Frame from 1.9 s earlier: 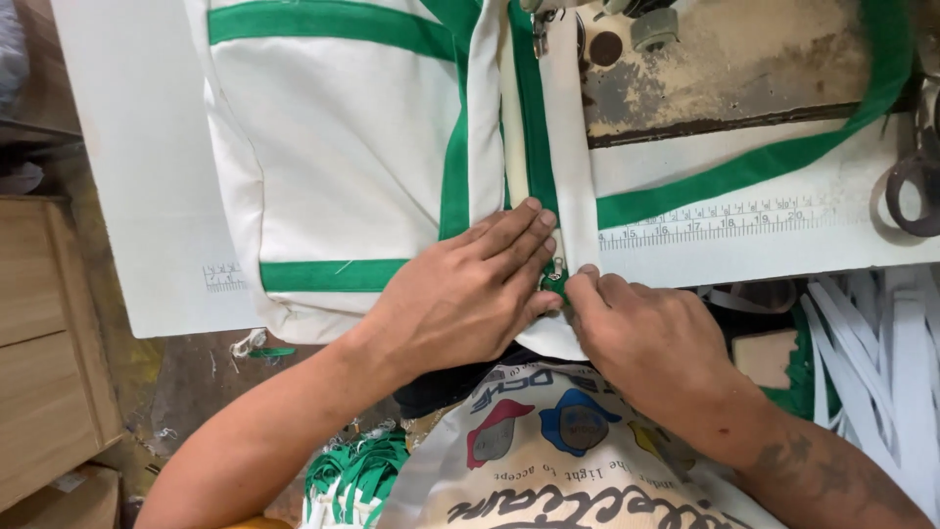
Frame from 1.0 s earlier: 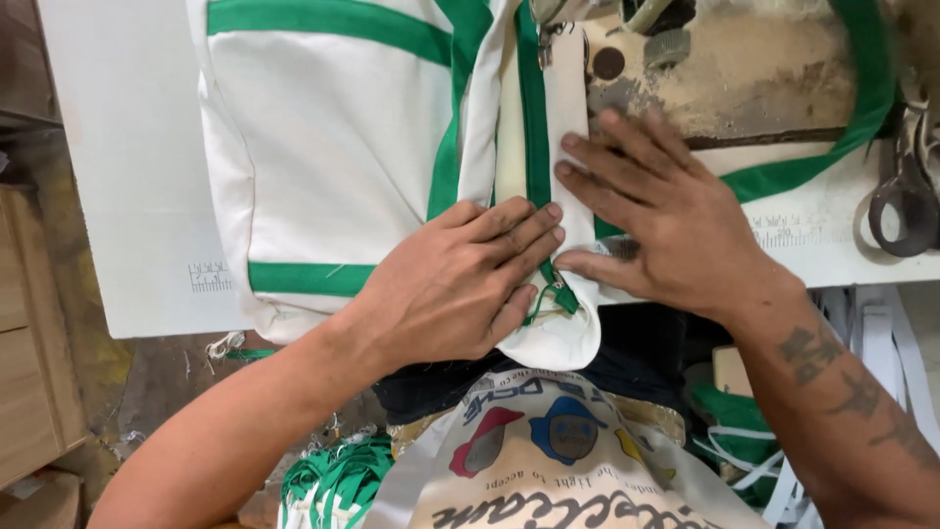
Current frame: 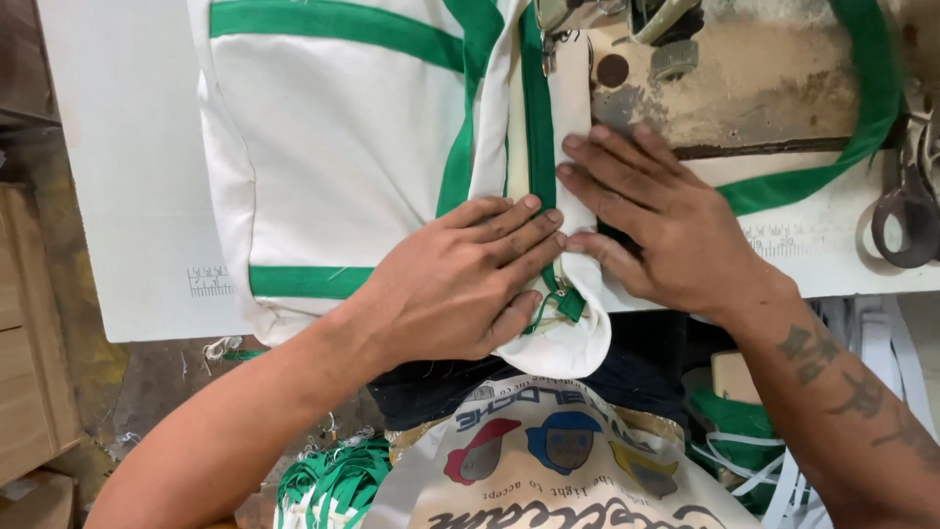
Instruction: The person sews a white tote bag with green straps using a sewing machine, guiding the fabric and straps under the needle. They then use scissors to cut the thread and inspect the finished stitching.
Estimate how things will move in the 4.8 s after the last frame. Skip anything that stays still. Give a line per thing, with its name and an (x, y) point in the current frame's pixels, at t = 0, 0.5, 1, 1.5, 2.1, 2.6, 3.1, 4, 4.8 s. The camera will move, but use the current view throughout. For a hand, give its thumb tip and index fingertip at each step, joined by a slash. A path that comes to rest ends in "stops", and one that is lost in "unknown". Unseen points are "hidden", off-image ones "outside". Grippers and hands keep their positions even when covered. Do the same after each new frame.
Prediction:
white tote bag with green straps: (394, 176) (395, 172) (388, 138) (372, 84) (365, 68) (373, 42) (401, 65) (390, 92) (389, 89)
left hand: (545, 303)/(570, 235) (550, 301)/(568, 241) (544, 267)/(563, 214) (534, 207)/(556, 160) (531, 184)/(551, 139) (490, 259)/(463, 208) (532, 165)/(531, 168) (550, 206)/(557, 136) (540, 207)/(536, 125)
right hand: (573, 242)/(558, 174) (565, 273)/(558, 173) (565, 242)/(545, 155) (567, 187)/(550, 100) (563, 168)/(554, 91) (563, 164)/(537, 152) (598, 261)/(615, 214) (579, 213)/(589, 187) (572, 192)/(564, 135)

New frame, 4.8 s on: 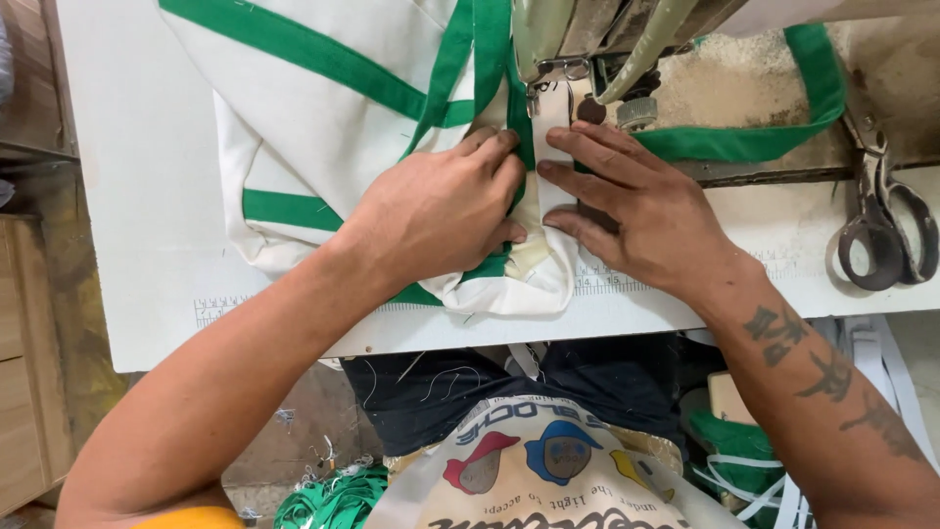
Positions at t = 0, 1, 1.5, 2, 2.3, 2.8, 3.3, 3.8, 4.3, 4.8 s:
white tote bag with green straps: (379, 129) (372, 91) (375, 79) (370, 68) (378, 48) (343, 103) (346, 108) (351, 112) (358, 110) (361, 113)
left hand: (524, 235)/(517, 159) (513, 190)/(538, 138) (516, 179)/(545, 134) (510, 176)/(535, 135) (422, 225)/(417, 145) (545, 232)/(573, 201) (535, 235)/(545, 214) (503, 244)/(497, 207) (507, 244)/(538, 171) (513, 251)/(537, 178)
right hand: (552, 221)/(542, 169) (557, 182)/(536, 131) (936, 194)/outside (743, 178)/(721, 160) (573, 207)/(511, 183) (542, 279)/(529, 217) (562, 195)/(616, 166) (552, 212)/(550, 194) (565, 183)/(565, 153) (543, 215)/(544, 164)

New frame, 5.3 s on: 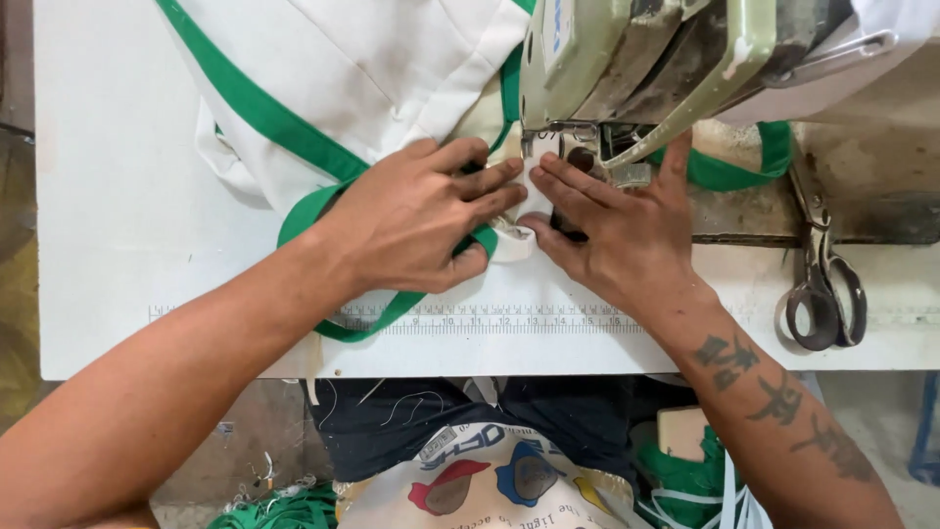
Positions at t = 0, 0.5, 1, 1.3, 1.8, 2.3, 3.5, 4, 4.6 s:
white tote bag with green straps: (367, 118) (357, 94) (316, 215) (329, 200) (313, 211) (324, 210) (344, 294) (369, 267) (358, 252)
left hand: (493, 246)/(525, 184) (382, 258)/(415, 147) (528, 414)/(459, 414) (535, 277)/(522, 221) (537, 328)/(473, 240) (540, 332)/(520, 225) (547, 488)/(517, 429) (498, 265)/(502, 249) (487, 280)/(503, 249)
right hand: (527, 218)/(532, 171) (533, 197)/(540, 156) (524, 281)/(512, 242) (532, 259)/(520, 248) (539, 269)/(522, 242) (541, 273)/(548, 240) (534, 271)/(519, 260) (539, 270)/(538, 248) (535, 270)/(532, 253)

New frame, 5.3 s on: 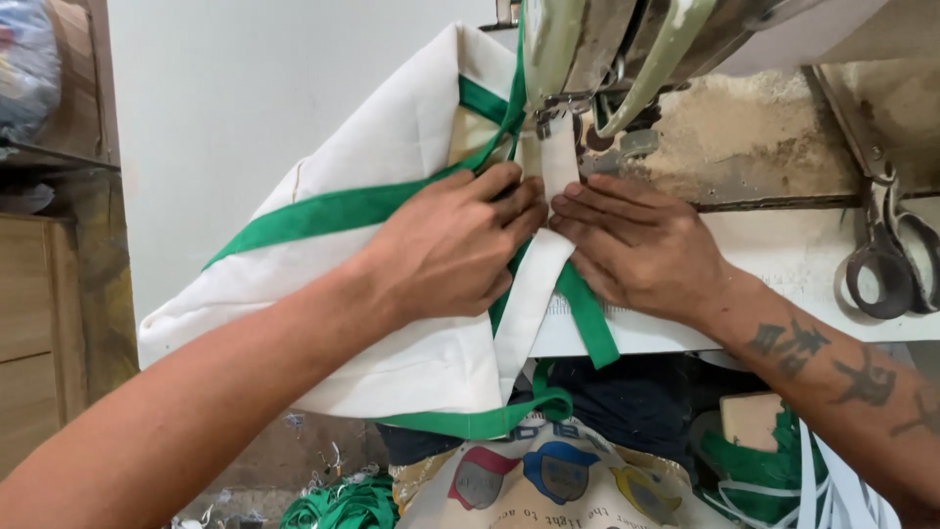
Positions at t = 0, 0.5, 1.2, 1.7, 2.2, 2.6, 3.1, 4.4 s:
white tote bag with green straps: (385, 242) (384, 232) (415, 259) (441, 316) (442, 330) (443, 328) (440, 304) (440, 299)
left hand: (508, 265)/(541, 208) (520, 278)/(541, 215) (563, 327)/(559, 354) (542, 260)/(559, 182) (533, 263)/(550, 197) (527, 254)/(546, 219) (523, 232)/(537, 194) (524, 233)/(545, 167)
right hand: (556, 244)/(555, 228) (561, 226)/(553, 209) (572, 281)/(552, 258) (588, 279)/(554, 258) (557, 254)/(552, 195) (556, 258)/(557, 193) (556, 227)/(553, 164) (554, 220)/(549, 153)

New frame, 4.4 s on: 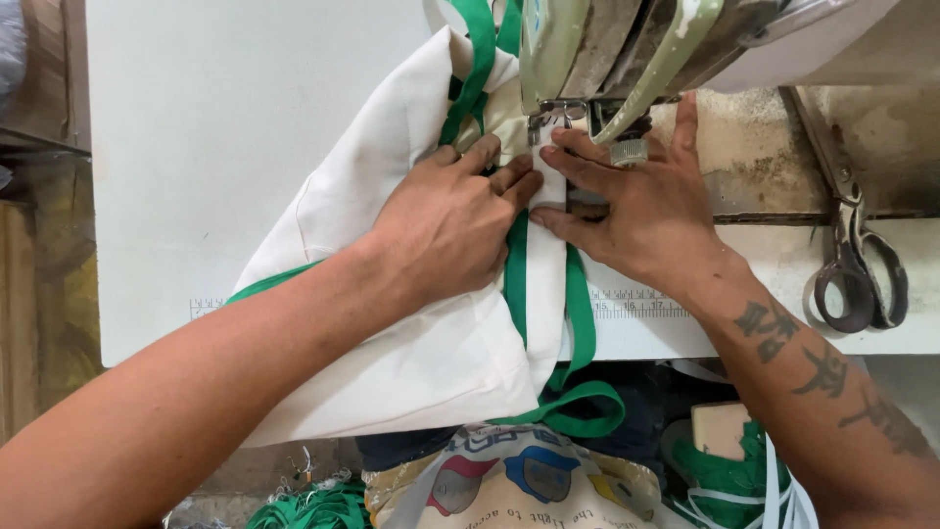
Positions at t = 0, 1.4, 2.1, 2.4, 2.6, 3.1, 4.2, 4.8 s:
white tote bag with green straps: (426, 294) (424, 304) (425, 274) (436, 270) (432, 267) (430, 261) (436, 240) (432, 247)
left hand: (512, 231)/(536, 166) (557, 259)/(535, 205) (524, 146)/(502, 106) (512, 133)/(510, 81) (526, 122)/(507, 83) (526, 116)/(509, 77) (526, 87)/(516, 53) (563, 184)/(539, 74)
right hand: (543, 219)/(540, 153) (554, 265)/(534, 251) (571, 258)/(530, 235) (583, 255)/(537, 239) (581, 257)/(536, 237) (585, 252)/(539, 233) (573, 256)/(538, 221) (607, 176)/(572, 140)

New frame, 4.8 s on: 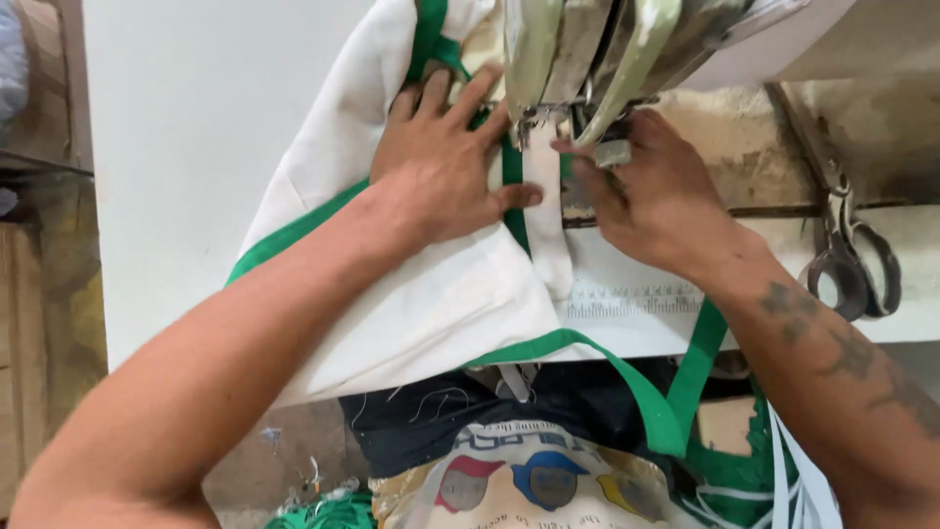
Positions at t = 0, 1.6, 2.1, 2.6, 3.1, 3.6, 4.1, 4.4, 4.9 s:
white tote bag with green straps: (423, 257) (422, 248) (382, 281) (337, 348) (358, 344) (374, 340) (325, 397) (268, 491) (282, 508)
black-handled metal scissors: (840, 220) (840, 220) (840, 220) (840, 220) (634, 245) (461, 272) (494, 418) (520, 385) (476, 422)
left hand: (547, 190)/(519, 85) (550, 202)/(518, 82) (494, 256)/(466, 136) (443, 300)/(391, 189) (468, 215)/(456, 218) (471, 201)/(454, 212) (333, 280)/(345, 298) outside/(331, 508) outside/(352, 517)

